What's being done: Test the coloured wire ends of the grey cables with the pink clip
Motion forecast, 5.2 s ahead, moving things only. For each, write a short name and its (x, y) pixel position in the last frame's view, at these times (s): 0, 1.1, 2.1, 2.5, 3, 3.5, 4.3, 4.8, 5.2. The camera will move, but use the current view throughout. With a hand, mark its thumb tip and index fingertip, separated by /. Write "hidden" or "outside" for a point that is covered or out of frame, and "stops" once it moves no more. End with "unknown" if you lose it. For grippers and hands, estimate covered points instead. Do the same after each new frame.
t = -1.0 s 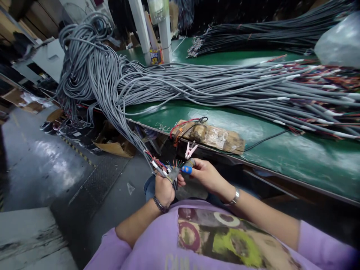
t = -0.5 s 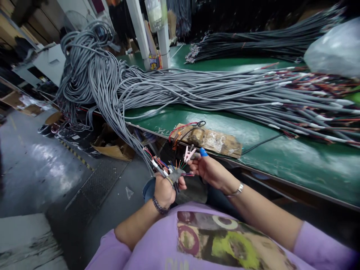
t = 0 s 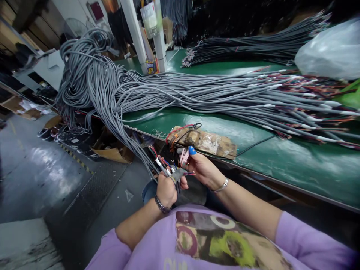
bunch of grey cables with coloured wire ends: (164, 169) (162, 170) (161, 170) (161, 171) (158, 171) (161, 171) (171, 177) (161, 173) (160, 173)
left hand: (183, 169)/(182, 175) (181, 168)/(181, 176) (180, 167)/(180, 175) (180, 169)/(180, 176) (178, 168)/(178, 174) (179, 168)/(181, 176) (190, 181)/(187, 190) (178, 171)/(178, 178) (179, 173)/(178, 179)
right hand: (189, 147)/(181, 153) (190, 147)/(181, 154) (189, 151)/(183, 155) (191, 150)/(183, 156) (188, 150)/(184, 156) (187, 151)/(183, 153) (178, 175)/(181, 177) (182, 172)/(186, 175) (179, 169)/(184, 172)

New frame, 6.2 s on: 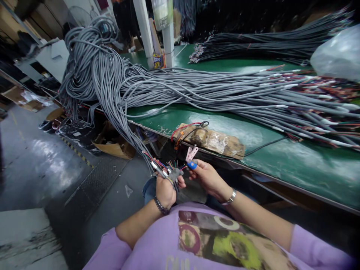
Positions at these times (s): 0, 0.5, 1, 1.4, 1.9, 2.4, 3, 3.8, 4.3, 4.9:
bunch of grey cables with coloured wire ends: (160, 170) (165, 166) (167, 166) (164, 169) (162, 170) (160, 170) (162, 171) (158, 171) (164, 166) (166, 167)
left hand: (180, 168)/(178, 172) (186, 165)/(185, 171) (189, 166)/(188, 172) (185, 169)/(183, 175) (182, 169)/(180, 174) (179, 169)/(177, 173) (181, 168)/(179, 175) (178, 167)/(176, 172) (184, 164)/(183, 170) (185, 165)/(184, 172)
right hand: (188, 163)/(191, 170) (196, 147)/(188, 154) (193, 147)/(189, 151) (196, 157)/(189, 166) (188, 171)/(190, 172) (188, 169)/(186, 170) (185, 170)/(190, 173) (196, 156)/(191, 162) (200, 149)/(190, 158) (198, 143)/(188, 151)

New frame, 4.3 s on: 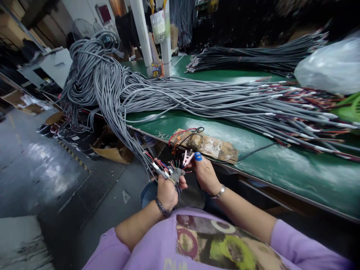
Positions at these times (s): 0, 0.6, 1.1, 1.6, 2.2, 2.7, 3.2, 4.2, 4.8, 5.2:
bunch of grey cables with coloured wire ends: (161, 170) (163, 171) (164, 173) (160, 174) (165, 170) (160, 173) (160, 169) (161, 170) (167, 178) (166, 178)
left hand: (180, 168)/(180, 174) (182, 169)/(181, 176) (183, 175)/(183, 184) (181, 174)/(181, 179) (185, 170)/(185, 176) (180, 171)/(179, 178) (179, 163)/(176, 166) (180, 167)/(177, 172) (185, 182)/(184, 189) (182, 179)/(182, 183)
right hand: (195, 154)/(187, 162) (194, 148)/(185, 156) (184, 173)/(186, 176) (191, 157)/(188, 163) (192, 150)/(186, 157) (194, 149)/(185, 159) (192, 148)/(185, 156) (196, 149)/(186, 157) (178, 178)/(177, 175) (179, 176)/(181, 176)

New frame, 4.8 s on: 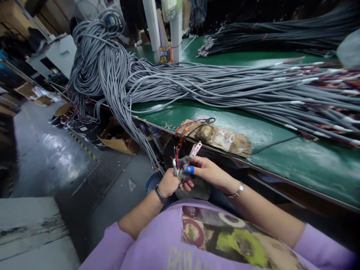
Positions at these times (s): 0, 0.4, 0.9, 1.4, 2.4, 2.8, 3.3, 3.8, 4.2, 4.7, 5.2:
bunch of grey cables with coloured wire ends: (173, 170) (172, 169) (169, 166) (167, 166) (168, 167) (168, 166) (167, 166) (166, 166) (165, 165) (169, 161) (175, 157)
left hand: (191, 173)/(190, 181) (189, 171)/(188, 175) (188, 169)/(184, 174) (185, 168)/(183, 176) (186, 169)/(184, 178) (186, 170)/(185, 178) (186, 169)/(184, 178) (185, 168)/(183, 178) (183, 166)/(182, 175) (189, 170)/(184, 177) (195, 165)/(189, 172)
right hand: (185, 170)/(184, 167) (186, 167)/(188, 167) (186, 166)/(190, 169) (188, 167)/(186, 164) (186, 168)/(188, 169) (186, 168)/(188, 169) (186, 167)/(188, 169) (185, 168)/(188, 169) (186, 167)/(187, 168) (201, 143)/(192, 151) (200, 140)/(194, 150)

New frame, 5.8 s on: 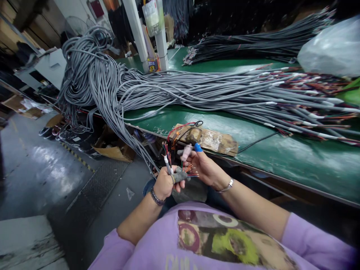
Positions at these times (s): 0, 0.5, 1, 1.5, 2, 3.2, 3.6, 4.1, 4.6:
left hand: (187, 172)/(183, 180) (187, 168)/(185, 176) (189, 169)/(186, 176) (185, 169)/(182, 178) (186, 167)/(185, 175) (183, 166)/(183, 174) (184, 167)/(183, 175) (183, 170)/(182, 178) (181, 168)/(181, 176)

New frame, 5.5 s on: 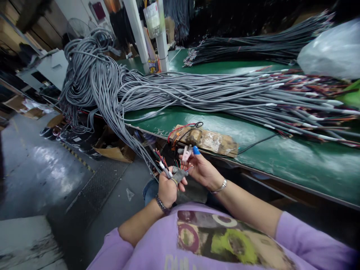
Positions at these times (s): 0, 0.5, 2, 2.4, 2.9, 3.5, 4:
right hand: (194, 146)/(186, 155) (190, 148)/(186, 155) (193, 148)/(188, 156) (191, 146)/(183, 152) (191, 145)/(184, 151) (188, 162)/(182, 164) (180, 169)/(183, 173)

